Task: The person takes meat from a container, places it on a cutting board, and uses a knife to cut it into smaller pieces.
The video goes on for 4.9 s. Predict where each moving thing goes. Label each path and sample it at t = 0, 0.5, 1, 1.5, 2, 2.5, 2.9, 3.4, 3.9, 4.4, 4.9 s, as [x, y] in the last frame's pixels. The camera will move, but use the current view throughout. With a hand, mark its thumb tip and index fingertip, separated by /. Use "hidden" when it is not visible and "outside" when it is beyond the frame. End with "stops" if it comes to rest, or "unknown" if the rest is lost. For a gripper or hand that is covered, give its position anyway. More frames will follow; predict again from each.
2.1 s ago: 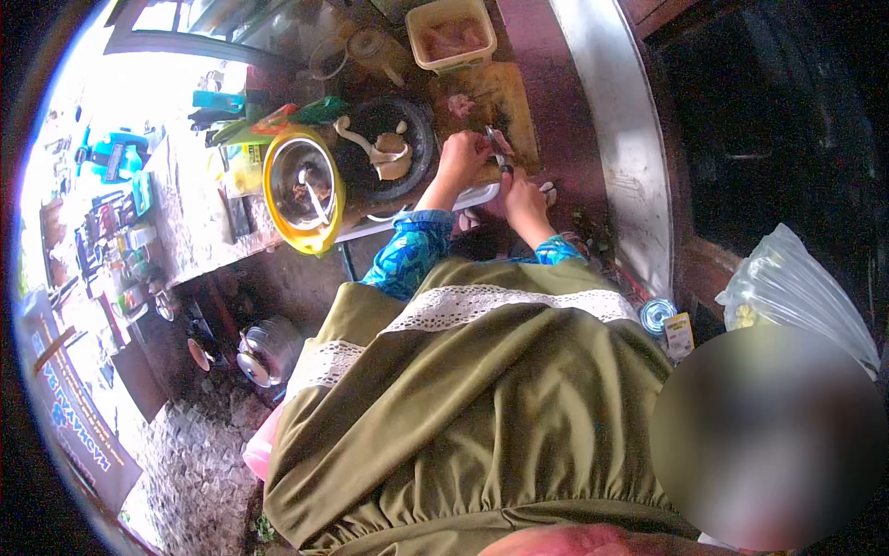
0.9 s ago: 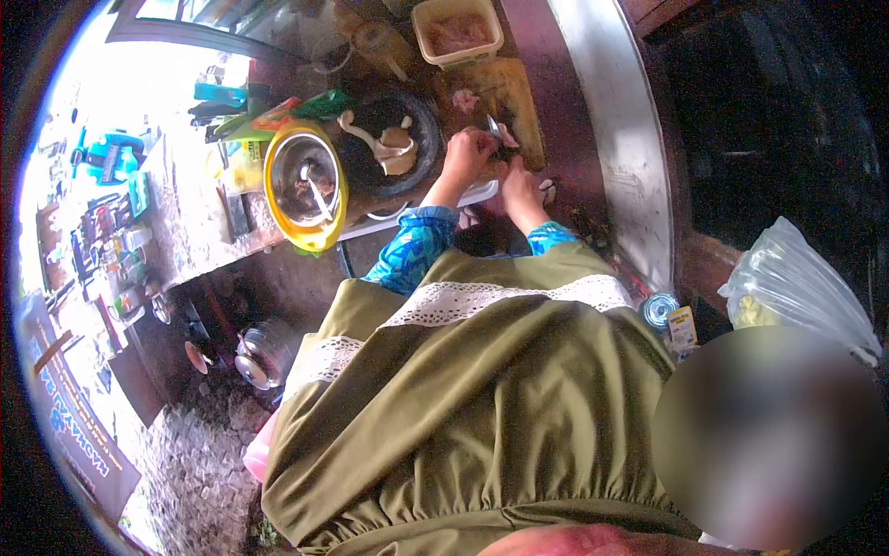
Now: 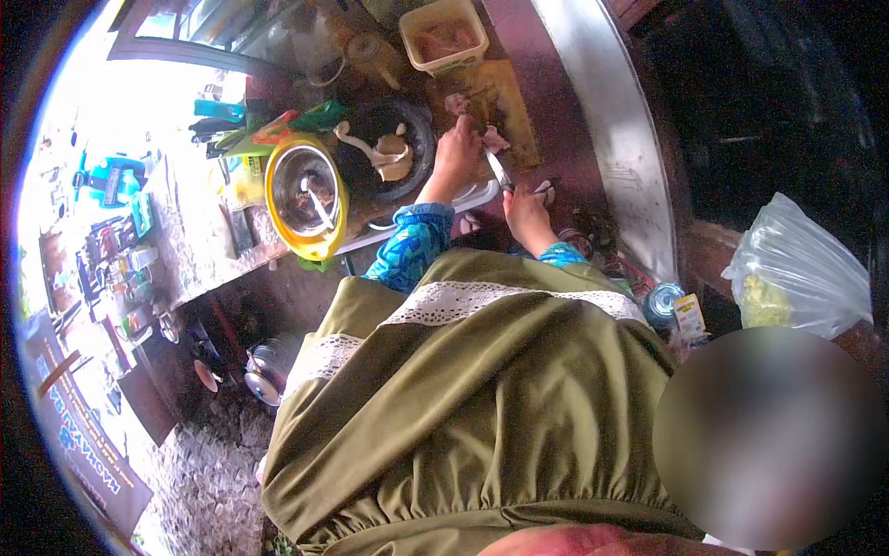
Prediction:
black-handled knife: [501, 177] [508, 167] [520, 161] [518, 160] [507, 146] [515, 151] [515, 153] [506, 146] [506, 152] [517, 161] [529, 164]
left hand: [478, 134]/[473, 131] [472, 134]/[466, 134] [473, 113]/[467, 104] [497, 135]/[485, 129] [500, 149]/[486, 143] [489, 130]/[482, 139] [495, 138]/[487, 139] [496, 139]/[489, 140] [493, 141]/[487, 138] [463, 101]/[459, 96] [491, 132]/[492, 126]
right hand: [505, 188]/[515, 189] [512, 174]/[524, 177] [525, 174]/[536, 178] [527, 171]/[538, 173] [520, 159]/[530, 159] [523, 160]/[534, 158] [520, 159]/[531, 155] [516, 159]/[527, 160] [512, 167]/[526, 165] [529, 178]/[540, 179] [535, 180]/[550, 181]

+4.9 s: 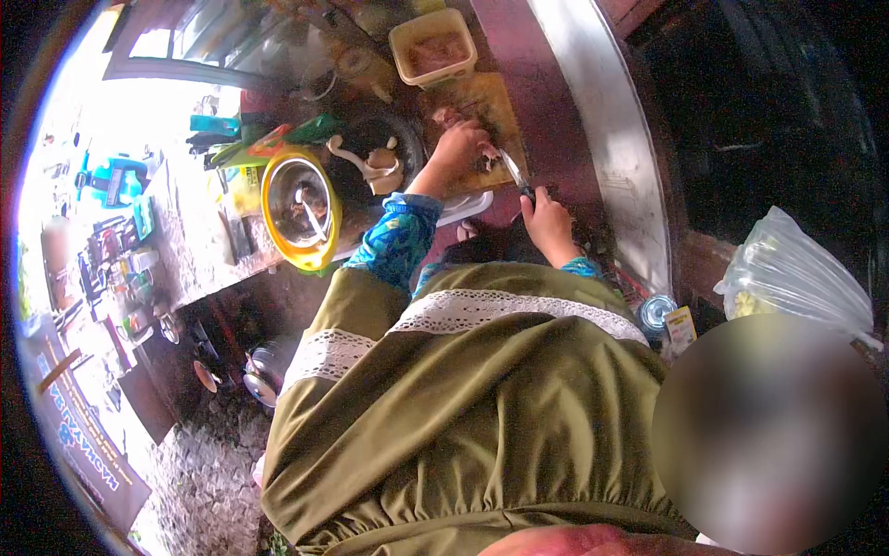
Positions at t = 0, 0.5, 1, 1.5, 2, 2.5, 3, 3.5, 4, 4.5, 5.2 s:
black-handled knife: [518, 178] [504, 177] [499, 179] [494, 173] [493, 171] [486, 163] [491, 177] [485, 168] [487, 177] [482, 165] [486, 166]
left hand: [482, 146]/[482, 139] [489, 149]/[477, 153] [486, 152]/[476, 152] [483, 149]/[474, 146] [483, 155]/[476, 156] stops
right hand: [523, 195]/[539, 195] [511, 191]/[521, 192] [504, 198]/[512, 196] [496, 191]/[507, 190] [498, 188]/[507, 187] [491, 184]/[499, 183] [498, 190]/[502, 189] [490, 183]/[496, 186] [487, 190]/[498, 190] [491, 182]/[496, 180] [493, 185]/[499, 185]

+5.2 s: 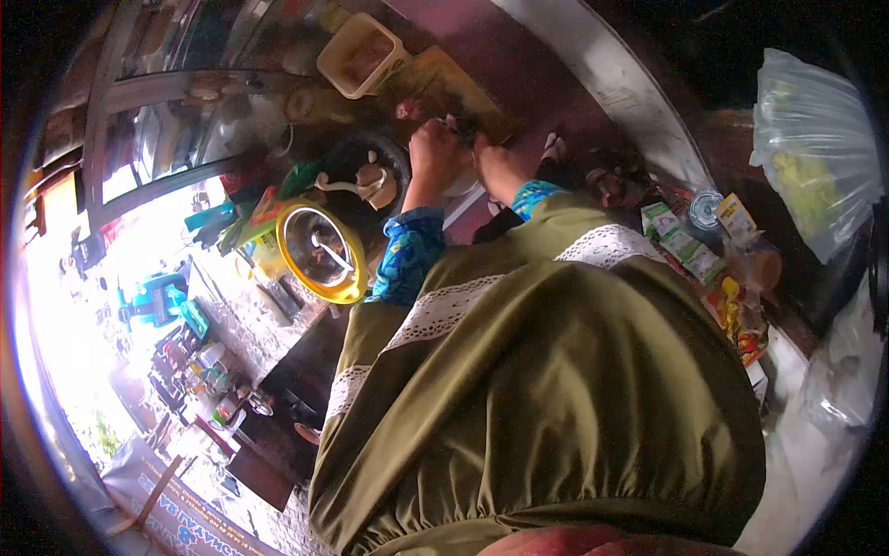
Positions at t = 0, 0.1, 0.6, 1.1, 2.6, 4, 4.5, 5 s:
black-handled knife: [465, 136] [473, 147] [476, 148] [477, 141] [492, 110] [472, 65] [505, 64] [491, 60]
small piece of raw meat: [450, 122] [451, 124] [448, 124] [448, 124] [393, 102] hidden hidden hidden
left hand: [452, 129]/[446, 131] [451, 128]/[444, 132] [425, 114]/[418, 115] [416, 110]/[407, 99] [420, 117]/[418, 112] [373, 49]/[375, 50] [369, 46]/[367, 37] [322, 51]/[327, 52]
right hand: [479, 150]/[487, 148] [488, 158]/[491, 161] [490, 160]/[498, 153] [486, 152]/[499, 143] [502, 118]/[511, 113] [484, 78]/[489, 70] [515, 79]/[523, 74] [503, 75]/[511, 70]

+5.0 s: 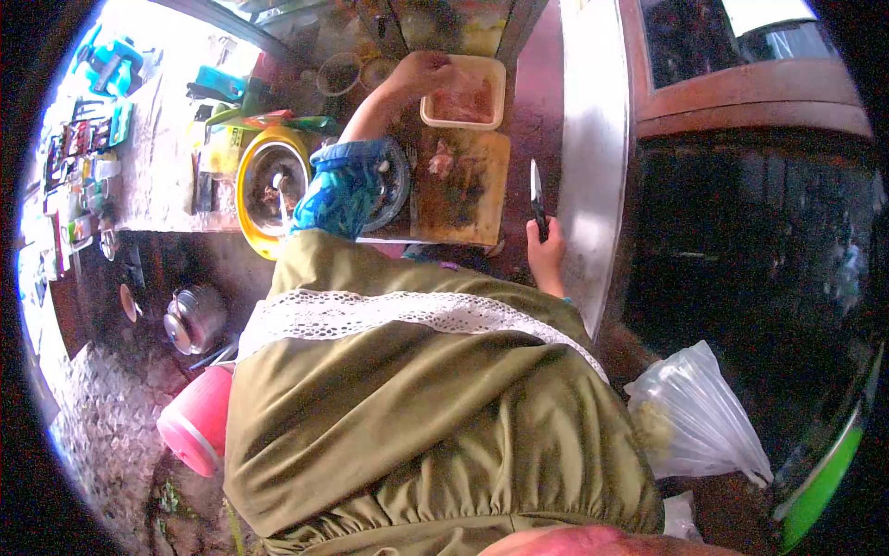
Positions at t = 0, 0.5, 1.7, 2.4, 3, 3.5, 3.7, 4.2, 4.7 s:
black-handled knife: [536, 199] [510, 211] [468, 234] [460, 219] [471, 224] [469, 229] [470, 222] [464, 215] [466, 223]
thick chunk of raw meat: [451, 81] [466, 188] [465, 207] [457, 193] [467, 193] stops
left hand: [454, 70]/[453, 70] [466, 191]/[459, 186] [451, 214]/[447, 207] [451, 210]/[454, 203] [455, 208]/[444, 205] [460, 213]/[457, 203] [459, 213]/[459, 202] [454, 204]/[457, 197] [454, 205]/[458, 196]
right hand: [533, 218]/[539, 217] [510, 231]/[518, 227] [473, 249]/[482, 248] [471, 234]/[475, 231] [477, 242]/[488, 241] [476, 251]/[484, 247] [476, 245]/[481, 238] [472, 239]/[475, 233] [474, 251]/[480, 239]

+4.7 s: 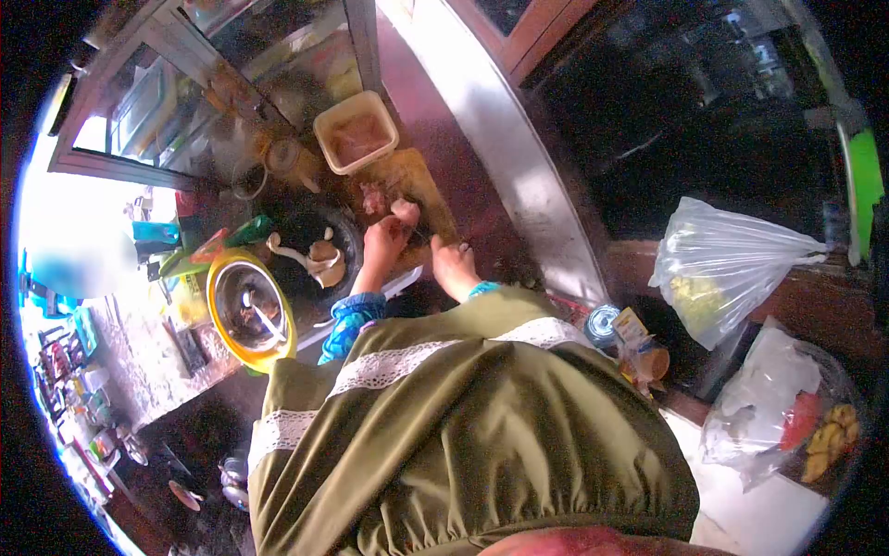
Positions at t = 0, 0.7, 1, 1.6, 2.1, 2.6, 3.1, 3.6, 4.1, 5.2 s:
black-handled knife: [422, 236] [426, 234] [427, 234] [424, 232] [419, 228] [428, 231] [433, 222] [432, 230] [434, 222] [432, 212]
left hand: [403, 228]/[401, 219] [411, 236]/[402, 241] [397, 235]/[389, 232] [415, 237]/[408, 220] [420, 234]/[405, 217] [401, 233]/[399, 230] [401, 231]/[401, 235] [411, 245]/[402, 244] [398, 252]/[395, 251] [407, 245]/[395, 239]
right hand: [443, 255]/[442, 243] [449, 249]/[450, 239] [440, 245]/[448, 240] [434, 251]/[442, 241] [433, 243]/[440, 235] [447, 244]/[447, 236] [447, 238]/[448, 228] [448, 241]/[450, 230] [445, 231]/[445, 219] [437, 223]/[439, 209]

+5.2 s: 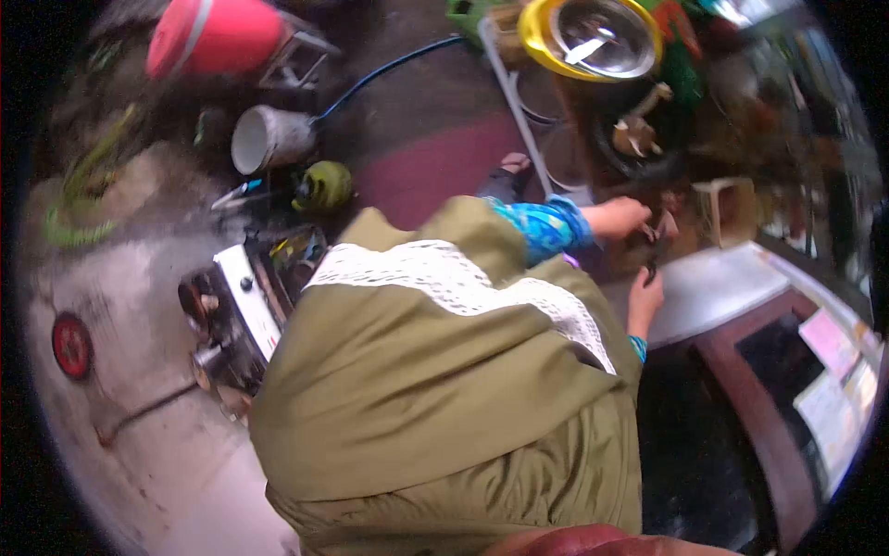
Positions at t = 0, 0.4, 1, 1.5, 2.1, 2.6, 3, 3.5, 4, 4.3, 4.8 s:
black-handled knife: [653, 261] [641, 259] [632, 246] [634, 255] [630, 241] [628, 235] [627, 233] [626, 235] [627, 232] [628, 231] [624, 250]
left hand: [631, 228]/[639, 218] [628, 218]/[638, 209] [632, 222]/[635, 216] [625, 218]/[627, 216] [633, 217]/[636, 214] [633, 213]/[632, 213] [631, 214]/[632, 213] [634, 216]/[635, 214] [633, 215]/[634, 213] [634, 216]/[633, 213] [634, 202]/[633, 200]
right hand: [645, 264]/[651, 266] [632, 270]/[631, 274] [625, 256]/[626, 262] [630, 267]/[629, 272] [623, 252]/[625, 258] [620, 244]/[624, 250] [618, 249]/[623, 250] [618, 250]/[623, 251] [620, 249]/[625, 251] [620, 249]/[625, 249] [615, 263]/[622, 269]

